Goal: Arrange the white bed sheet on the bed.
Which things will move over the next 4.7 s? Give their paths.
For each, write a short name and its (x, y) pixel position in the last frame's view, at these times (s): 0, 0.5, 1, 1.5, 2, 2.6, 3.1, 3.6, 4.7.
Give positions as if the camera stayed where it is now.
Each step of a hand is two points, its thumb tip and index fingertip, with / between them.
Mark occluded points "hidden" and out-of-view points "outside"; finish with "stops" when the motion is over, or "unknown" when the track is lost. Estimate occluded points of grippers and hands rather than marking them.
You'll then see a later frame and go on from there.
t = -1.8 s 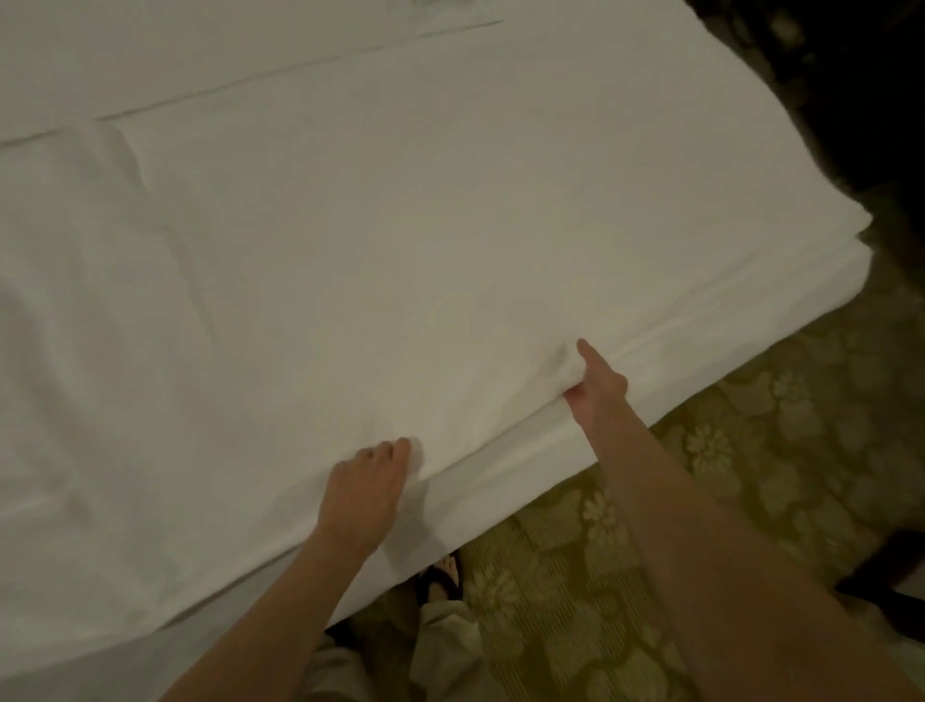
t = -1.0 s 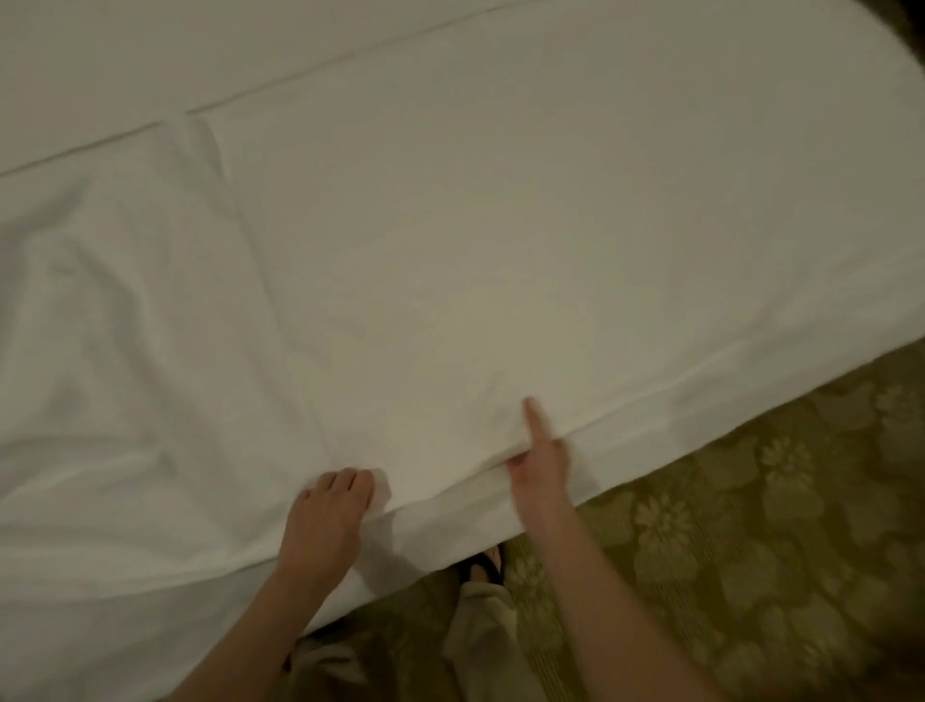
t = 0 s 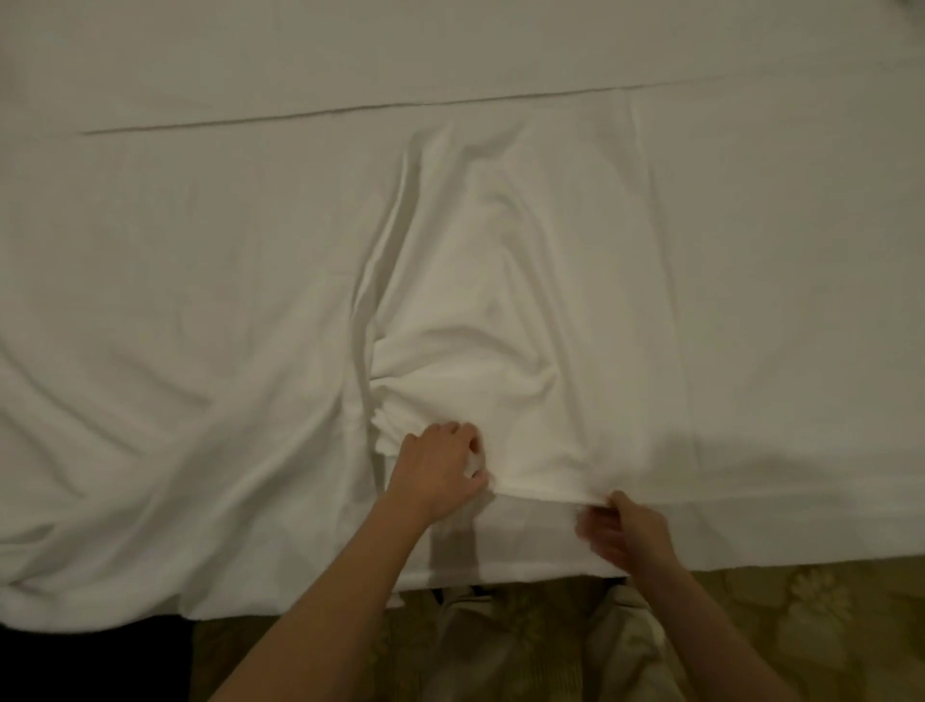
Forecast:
white bed sheet: (506, 246) (434, 243) (451, 186) (409, 136) (368, 169) (326, 171) (340, 208) (341, 253) (393, 301)
left hand: (487, 460)/(478, 441) (357, 434)/(334, 428) (261, 317)/(257, 302) (115, 176)/(101, 201) (141, 136)/(139, 151) (284, 243)/(277, 210) (257, 374)/(265, 340) (225, 452)/(230, 453) (231, 562)/(221, 557)
right hand: (605, 501)/(590, 516) (413, 398)/(408, 410) (383, 248)/(385, 224) (376, 163)/(362, 153) (355, 110)/(359, 117) (308, 195)/(315, 168) (368, 348)/(359, 318) (379, 446)/(388, 438) (390, 528)/(397, 520)

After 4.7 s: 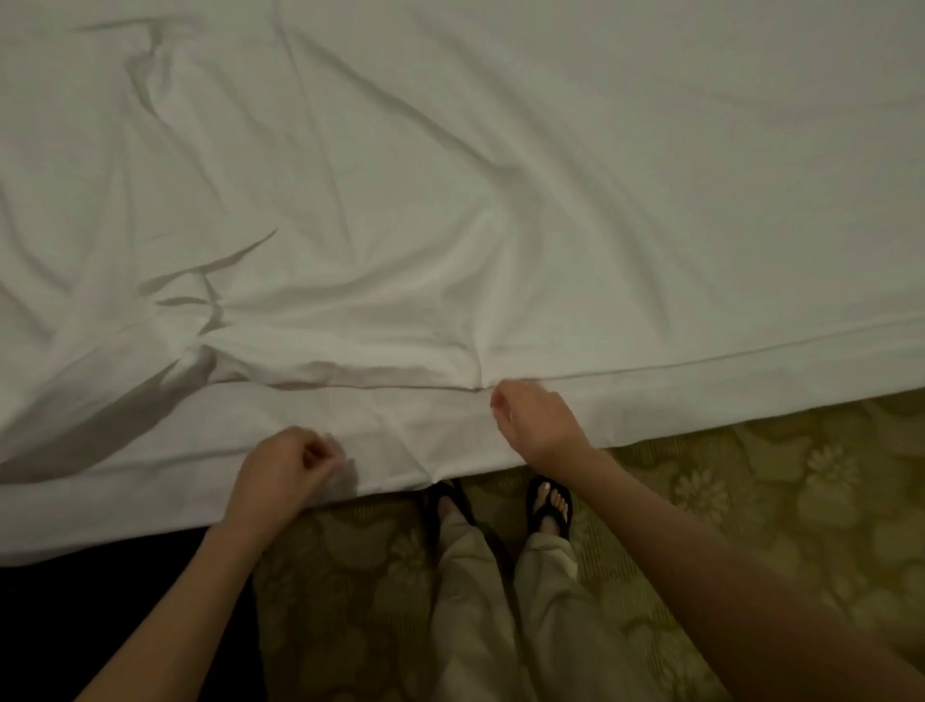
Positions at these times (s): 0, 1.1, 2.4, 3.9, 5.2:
white bed sheet: (477, 174) (539, 151) (403, 112) (106, 18) (205, 139)
left hand: (340, 457)/(328, 455) (359, 333)/(368, 328) (213, 324)/(158, 303) outside outside
right hand: (493, 407)/(495, 401) (613, 311)/(602, 316) (323, 348)/(318, 359) outside (108, 337)/(111, 300)

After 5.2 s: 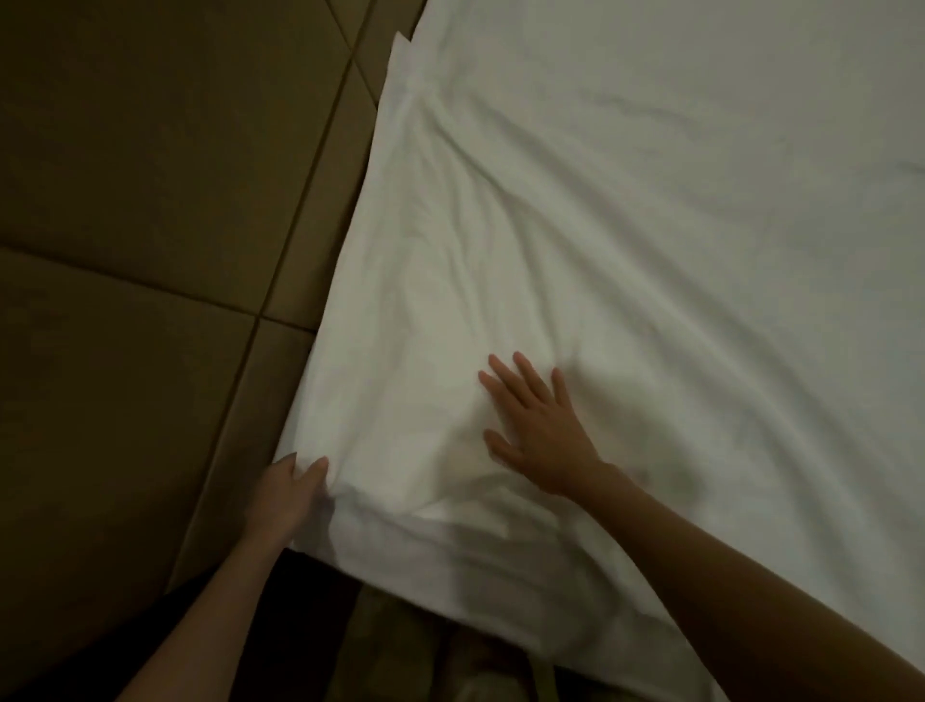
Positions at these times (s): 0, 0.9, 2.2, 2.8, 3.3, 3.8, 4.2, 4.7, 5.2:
white bed sheet: (665, 275) (694, 434) (859, 268) (820, 199) (741, 134) (747, 157) (837, 179) (905, 304) outside
left hand: (328, 459)/(314, 463) (246, 466)/(271, 424) (655, 373)/(636, 318) (660, 179)/(650, 128) (513, 117)/(504, 75) (606, 148)/(593, 106) (707, 220)/(716, 175) (756, 218)/(739, 175) (742, 577)/(708, 506)
right hand: (487, 433)/(482, 375) (521, 574)/(521, 558) (680, 394)/(698, 358) (800, 208)/(830, 165) (799, 201)/(831, 163) (761, 186)/(808, 161) (803, 215)/(825, 176) outside (846, 634)/(837, 563)

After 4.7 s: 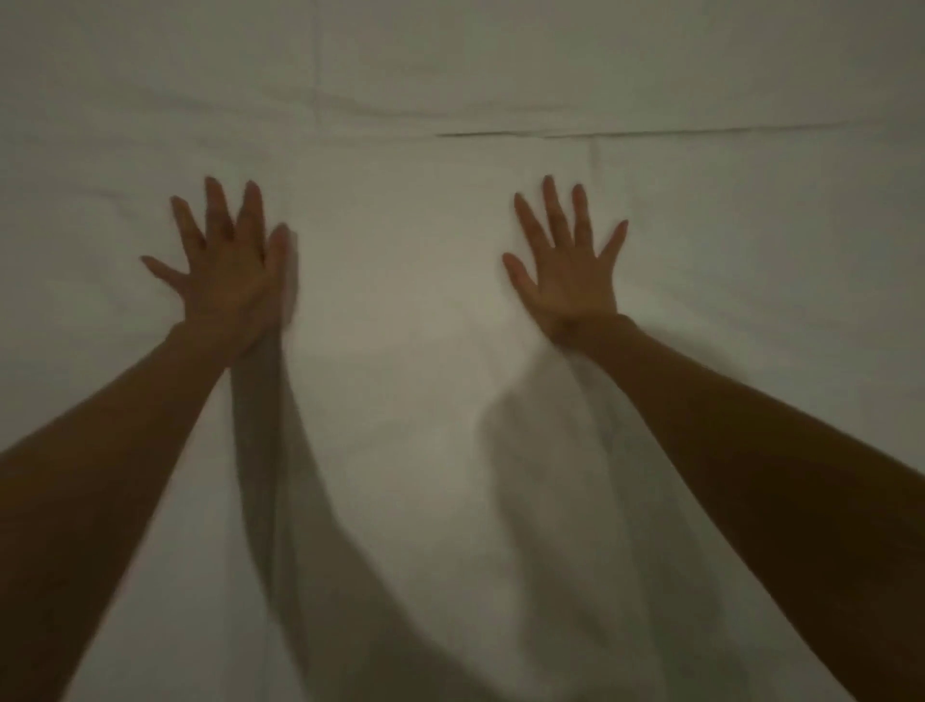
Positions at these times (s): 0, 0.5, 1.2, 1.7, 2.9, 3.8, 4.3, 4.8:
white bed sheet: (462, 275) (480, 335) (763, 425) (874, 460) (321, 465) (379, 445) (517, 149) (517, 149)
left hand: (278, 229)/(247, 184) (366, 672)/(339, 583) outside/(594, 660) outside/(824, 673) outside/(139, 697) outside/(223, 646) outside unknown
right hand: (511, 253)/(525, 195) (517, 668)/(489, 587) outside outside outside outside unknown

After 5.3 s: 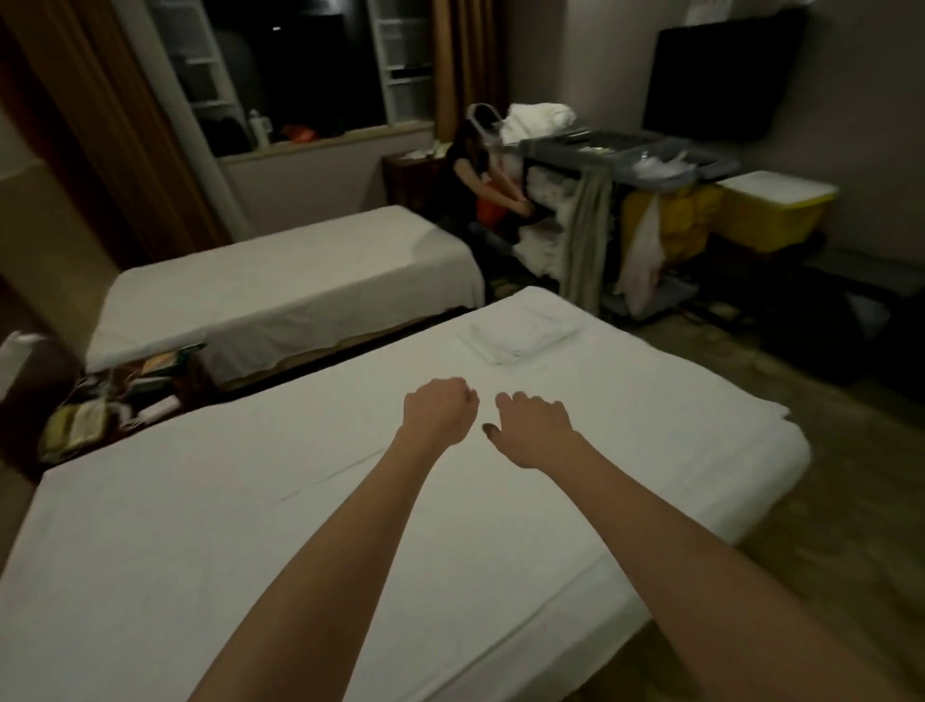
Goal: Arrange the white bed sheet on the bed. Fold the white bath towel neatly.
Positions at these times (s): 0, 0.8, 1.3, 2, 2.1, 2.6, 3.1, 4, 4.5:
left hand: (469, 387)/(459, 396) (692, 367)/(671, 377) (732, 299)/(711, 308) (729, 284)/(708, 293) (714, 267)/(696, 276) (717, 286)/(700, 294) (720, 262)/(702, 273) (697, 277)/(687, 288) (647, 298)/(638, 307)
right hand: (485, 422)/(503, 404) (715, 396)/(715, 379) (751, 329)/(753, 321) (782, 314)/(770, 308) (773, 310)/(762, 305) (725, 235)/(713, 232) (748, 276)/(725, 282) (687, 273)/(673, 277) (651, 305)/(641, 309)

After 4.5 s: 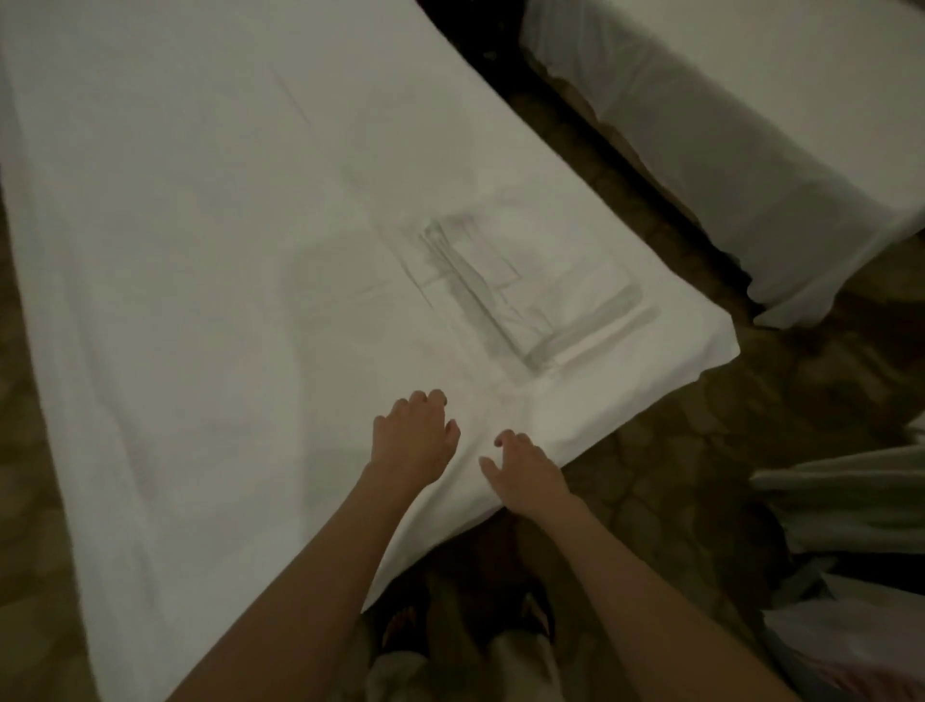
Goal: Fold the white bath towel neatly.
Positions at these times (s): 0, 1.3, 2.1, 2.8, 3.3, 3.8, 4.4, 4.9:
white bed sheet: (289, 261) (351, 333) (280, 291) stops
folded white linen stack: (532, 284) (532, 284) (532, 284) (531, 283) (541, 275) (503, 253) (270, 356) (269, 387)
left hand: (452, 412)/(439, 394) (520, 410)/(516, 414) (515, 340)/(495, 350) (499, 286)/(487, 300) (509, 280)/(488, 286) (465, 266)/(449, 268) (210, 374)/(179, 386) (208, 427)/(147, 427)
right hand: (479, 454)/(494, 443) (526, 454)/(538, 473) (586, 321)/(588, 324) (575, 272)/(597, 238) (567, 240)/(569, 244) (529, 224)/(537, 215) (302, 322)/(323, 316) (312, 360)/(347, 355)

